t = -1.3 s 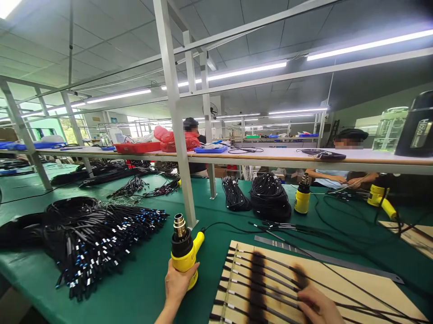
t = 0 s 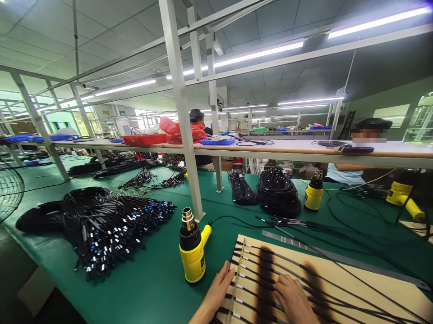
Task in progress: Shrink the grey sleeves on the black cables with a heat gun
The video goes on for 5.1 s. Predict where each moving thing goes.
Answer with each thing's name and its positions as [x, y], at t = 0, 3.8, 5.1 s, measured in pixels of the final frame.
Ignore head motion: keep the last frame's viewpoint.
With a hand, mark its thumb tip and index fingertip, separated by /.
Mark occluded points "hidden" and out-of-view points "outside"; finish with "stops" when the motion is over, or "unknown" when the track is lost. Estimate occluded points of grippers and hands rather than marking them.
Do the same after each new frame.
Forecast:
left hand: [234, 270]/[230, 261] [238, 247]/[234, 243] [237, 247]/[233, 243]
right hand: [279, 290]/[275, 296] [277, 263]/[272, 267] [271, 267]/[266, 268]

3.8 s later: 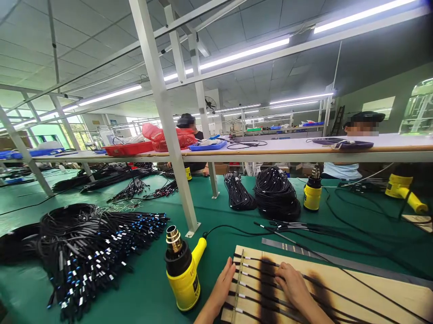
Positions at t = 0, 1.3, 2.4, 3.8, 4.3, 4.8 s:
yellow and black heat gun: [183, 275] [183, 275] [191, 234] [276, 211] [279, 214] [280, 216]
left hand: [236, 264]/[232, 257] [235, 265]/[231, 258] [192, 248]/[183, 232] [231, 257]/[228, 251] [234, 255]/[234, 249] [235, 254]/[232, 250]
right hand: [280, 278]/[276, 282] [274, 284]/[269, 285] [368, 267]/[355, 256] [263, 230]/[271, 214] [269, 231]/[276, 217] [269, 232]/[277, 217]

